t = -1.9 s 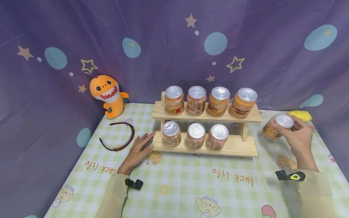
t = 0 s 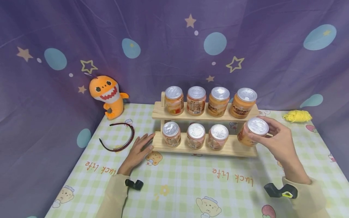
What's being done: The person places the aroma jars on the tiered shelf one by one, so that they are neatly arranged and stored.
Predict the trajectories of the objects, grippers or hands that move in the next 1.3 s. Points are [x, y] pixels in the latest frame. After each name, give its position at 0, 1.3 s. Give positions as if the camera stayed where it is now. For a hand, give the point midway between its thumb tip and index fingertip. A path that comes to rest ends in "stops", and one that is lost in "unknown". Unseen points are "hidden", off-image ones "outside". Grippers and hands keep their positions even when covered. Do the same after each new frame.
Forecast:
orange aroma jar with silver lid: [252, 132] [241, 140]
right hand: [249, 125] [237, 136]

